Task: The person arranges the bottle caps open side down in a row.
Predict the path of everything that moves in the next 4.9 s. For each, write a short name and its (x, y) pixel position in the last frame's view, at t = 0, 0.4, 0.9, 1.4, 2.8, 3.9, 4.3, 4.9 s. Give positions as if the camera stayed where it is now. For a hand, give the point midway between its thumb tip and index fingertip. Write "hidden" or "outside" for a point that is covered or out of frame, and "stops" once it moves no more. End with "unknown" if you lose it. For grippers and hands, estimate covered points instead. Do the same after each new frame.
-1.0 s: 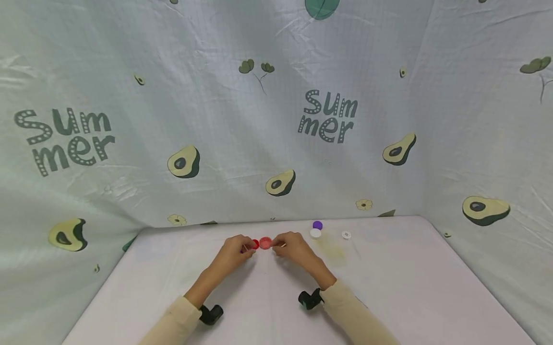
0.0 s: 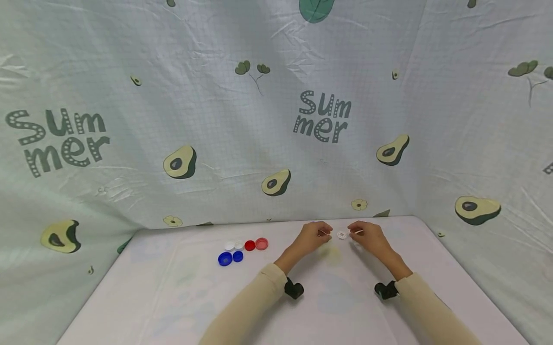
small white bottle cap: (341, 235) (341, 235) (344, 235) (343, 236) (336, 234) (330, 240) (324, 244) (315, 239)
thin wooden toothpick: (356, 232) (357, 233) hidden hidden (346, 236) hidden hidden hidden
left hand: (327, 234) (337, 233) (338, 236) (339, 238) (333, 236) (326, 241) (321, 245) (309, 240)
right hand: (345, 233) (348, 233) (343, 236) (343, 238) (336, 235) (328, 241) (324, 246) (317, 244)

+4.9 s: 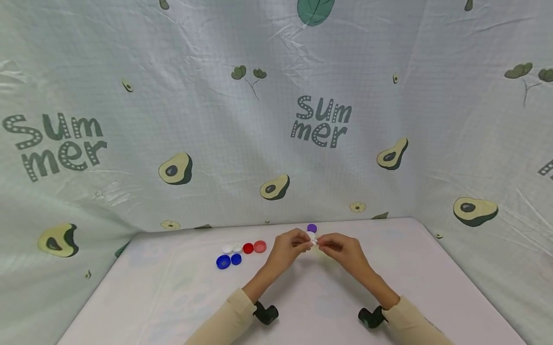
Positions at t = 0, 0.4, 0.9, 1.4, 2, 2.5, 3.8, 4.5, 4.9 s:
small white bottle cap: (314, 241) (309, 239) (300, 242) (288, 246) (270, 246) (256, 248) (246, 254) stops
thin wooden toothpick: hidden hidden (311, 244) (298, 248) hidden hidden hidden hidden hidden
left hand: (307, 243) (304, 241) (295, 243) (283, 247) (265, 247) (251, 250) (239, 256) stops
right hand: (316, 247) (309, 240) (299, 244) (286, 249) (268, 248) (254, 249) (245, 255) (249, 257) (247, 259)

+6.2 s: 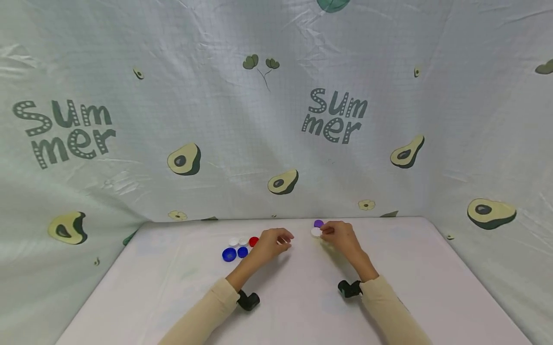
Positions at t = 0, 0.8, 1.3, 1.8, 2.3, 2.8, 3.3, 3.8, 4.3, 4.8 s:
larger white bottle cap: (316, 232) (316, 232) (317, 234) (317, 233) (318, 233) (319, 231) (318, 227) (313, 234) (305, 230) (299, 230)
left hand: (289, 242) (313, 232) (308, 234) (310, 234) (311, 235) (311, 232) (310, 229) (305, 236) (299, 232) (291, 229)
right hand: (318, 234) (322, 236) (319, 237) (318, 235) (319, 235) (319, 232) (317, 229) (314, 237) (305, 233) (299, 230)

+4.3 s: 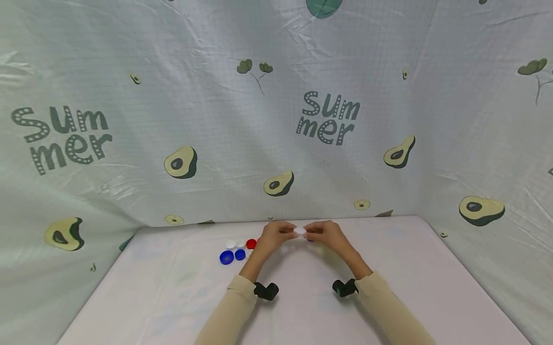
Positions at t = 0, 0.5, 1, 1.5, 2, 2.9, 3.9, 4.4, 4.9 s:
larger white bottle cap: (300, 230) (294, 230) (289, 229) (281, 235) (270, 241) (263, 248) (262, 255) stops
thin wooden toothpick: hidden hidden (279, 234) (268, 239) (258, 244) hidden hidden hidden hidden
thin wooden toothpick: hidden hidden (299, 231) (295, 237) (287, 243) hidden hidden hidden hidden
left hand: (294, 232) (286, 229) (280, 232) (273, 237) (263, 243) (256, 251) (258, 251) (293, 238) (304, 236)
right hand: (300, 232) (294, 230) (289, 231) (281, 236) (271, 242) (262, 250) (268, 249) (306, 233) (312, 236)

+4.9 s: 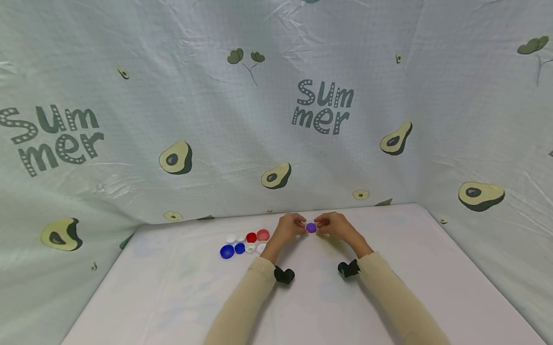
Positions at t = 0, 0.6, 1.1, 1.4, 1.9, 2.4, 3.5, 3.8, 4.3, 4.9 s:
purple bottle cap: (311, 228) (311, 228) (312, 227) (307, 226) (301, 227) (296, 228) (280, 226) (278, 224) (272, 228) (250, 238)
thin wooden toothpick: hidden hidden hidden hidden hidden hidden hidden (268, 226) (262, 231) (239, 240)
thin wooden toothpick: hidden hidden hidden hidden hidden hidden hidden (289, 224) (282, 229) (261, 239)
left hand: (303, 228) (304, 228) (305, 228) (300, 227) (295, 228) (290, 229) (272, 227) (272, 226) (266, 227) (244, 239)
right hand: (311, 228) (311, 229) (310, 228) (306, 227) (301, 228) (294, 230) (279, 228) (277, 225) (271, 227) (249, 238)

